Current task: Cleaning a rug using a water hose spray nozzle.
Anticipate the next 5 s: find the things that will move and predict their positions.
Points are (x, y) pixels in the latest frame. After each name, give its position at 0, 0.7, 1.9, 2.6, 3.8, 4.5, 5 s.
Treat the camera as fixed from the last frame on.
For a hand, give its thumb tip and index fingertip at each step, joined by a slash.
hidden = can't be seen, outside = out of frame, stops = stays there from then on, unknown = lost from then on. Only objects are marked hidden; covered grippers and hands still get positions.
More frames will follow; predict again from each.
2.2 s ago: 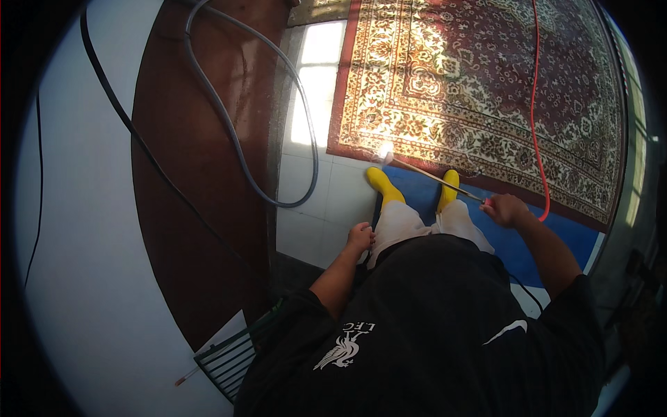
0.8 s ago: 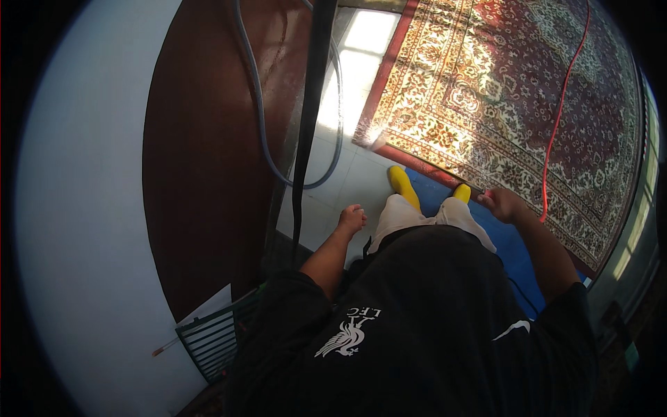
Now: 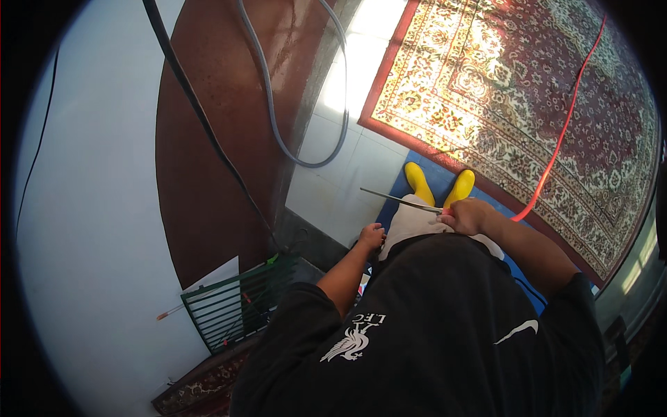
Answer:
metal spray wand with red hose: (409, 203) (497, 182) (493, 96) (531, 74) (559, 124) (525, 221) (567, 247)
left hand: (384, 229)/(382, 223) (407, 192)/(406, 186) (499, 106)/(501, 112) (496, 78)/(498, 84) (559, 124)/(543, 121) (516, 203)/(522, 209) (562, 236)/(562, 244)
right hand: (442, 218)/(458, 219) (533, 237)/(539, 243) (527, 121)/(535, 145) (568, 140)/(570, 149) (588, 186)/(588, 189) (552, 274)/(555, 269) (578, 304)/(574, 303)

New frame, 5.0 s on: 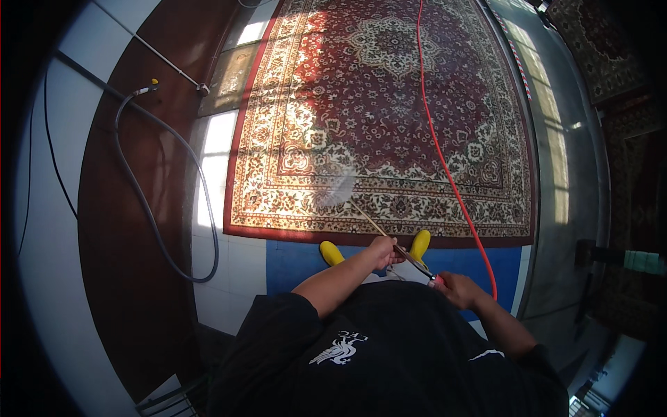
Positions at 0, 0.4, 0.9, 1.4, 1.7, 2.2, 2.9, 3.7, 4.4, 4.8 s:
metal spray wand with red hose: (394, 244) (457, 229) (478, 197) (482, 143) (488, 120) (511, 130) (521, 181) (543, 220) (564, 223) (566, 229)
left hand: (395, 238)/(402, 244) (450, 227)/(453, 231) (471, 198)/(472, 203) (480, 152)/(482, 154) (482, 127)/(484, 130) (501, 133)/(503, 134) (520, 175)/(519, 175) (537, 210)/(536, 206) (559, 218)/(557, 217) (560, 223)/(559, 222)
right hand: (433, 283)/(441, 284) (496, 272)/(496, 275) (512, 241)/(506, 251) (524, 173)/(522, 185) (530, 144)/(530, 157) (551, 138)/(552, 143) (566, 184)/(565, 183) (582, 210)/(581, 208) (596, 220)/(595, 218) (597, 226)/(597, 224)

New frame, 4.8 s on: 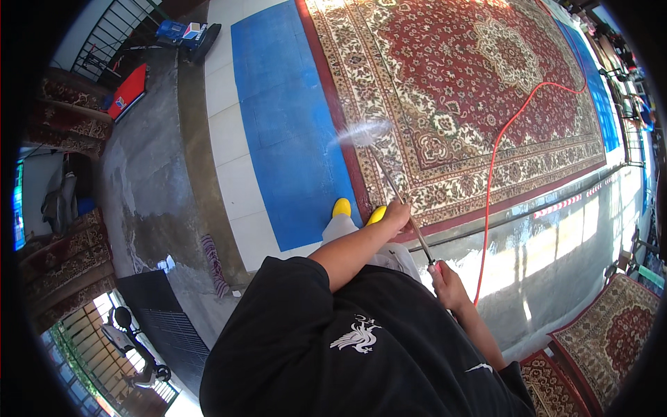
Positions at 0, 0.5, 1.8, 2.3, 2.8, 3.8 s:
metal spray wand with red hose: (403, 206) (395, 229) (454, 295) (456, 279) (468, 246) (478, 161)
left hand: (408, 206)/(410, 211) (402, 222)/(404, 231) (449, 287)/(449, 294) (453, 270)/(452, 276) (451, 232)/(447, 232) (405, 205)/(398, 202)
right hand: (432, 267)/(436, 276) (413, 285)/(415, 298) (473, 335)/(470, 343) (477, 323)/(474, 329) (483, 301)/(482, 304) (499, 215)/(500, 219)

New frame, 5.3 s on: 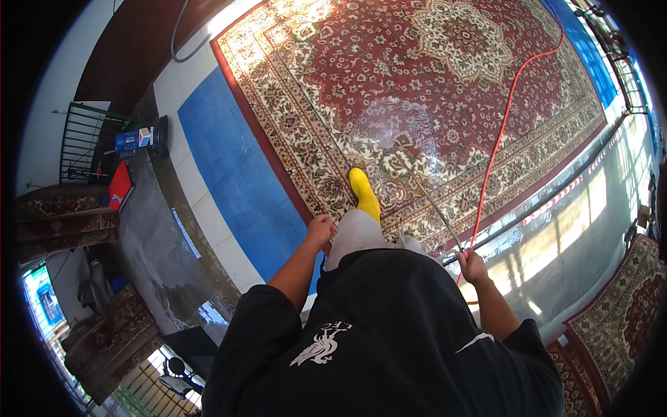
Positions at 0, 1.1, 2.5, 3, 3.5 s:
metal spray wand with red hose: (439, 214) (445, 162) (387, 55) (387, 116) (372, 122)
left hand: (330, 218)/(331, 217) (301, 165)/(302, 167) (314, 106)/(317, 108) (360, 127)/(363, 127) (389, 143)/(383, 135)
right hand: (457, 253)/(465, 257) (469, 203)/(477, 211) (422, 98)/(432, 108) (419, 158)/(433, 168) (400, 189)/(411, 195)

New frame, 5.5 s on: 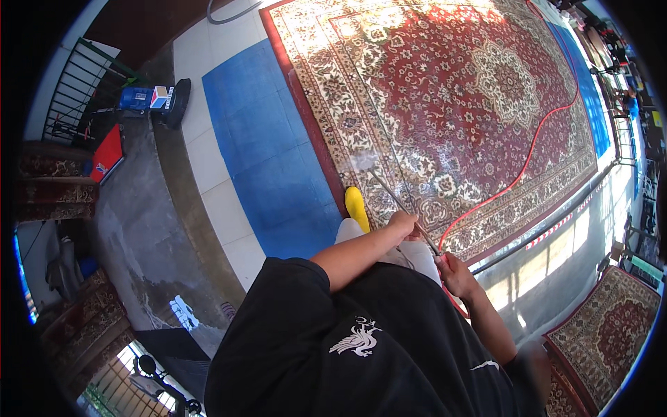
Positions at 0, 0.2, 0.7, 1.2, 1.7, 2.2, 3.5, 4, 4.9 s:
metal spray wand with red hose: (404, 212) (397, 185) (407, 253) (403, 253) (370, 188) (369, 177) (369, 95) (373, 154) (362, 144)
left hand: (417, 216)/(419, 224) (405, 189)/(406, 193) (383, 240)/(384, 240) (317, 233)/(315, 230) (268, 219)/(268, 217) (267, 210)/(267, 208) (279, 155)/(282, 145) (263, 159)/(267, 154) (248, 162)/(256, 151)
right hand: (438, 259)/(443, 268) (424, 242)/(429, 244) (428, 303)/(432, 303) (421, 299)/(426, 302) (390, 243)/(396, 247) (387, 237)/(394, 241) (393, 147)/(400, 155) (395, 206)/(402, 213) (380, 195)/(387, 203)

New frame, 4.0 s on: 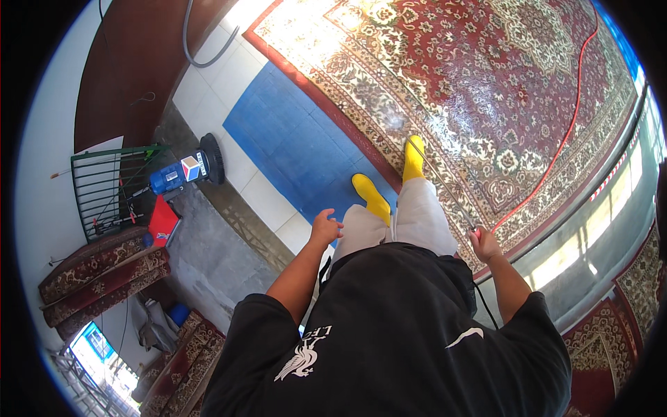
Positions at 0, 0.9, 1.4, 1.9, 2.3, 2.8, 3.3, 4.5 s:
metal spray wand with red hose: (438, 179) (425, 174) (397, 132) (424, 188) (397, 132) (371, 72) (392, 117) (326, 81)
left hand: (333, 222)/(333, 211) (320, 231)/(322, 214) (317, 227)/(319, 215) (304, 231)/(305, 222) (301, 215)/(302, 207) (300, 164)/(302, 158) (291, 146)/(295, 139) (254, 137)/(258, 134)
right hand: (470, 232)/(477, 235) (455, 227)/(463, 230) (441, 202)/(450, 204) (455, 232)/(465, 236) (432, 181)/(443, 187) (414, 122)/(425, 128) (428, 162)/(439, 170) (359, 131)/(375, 136)

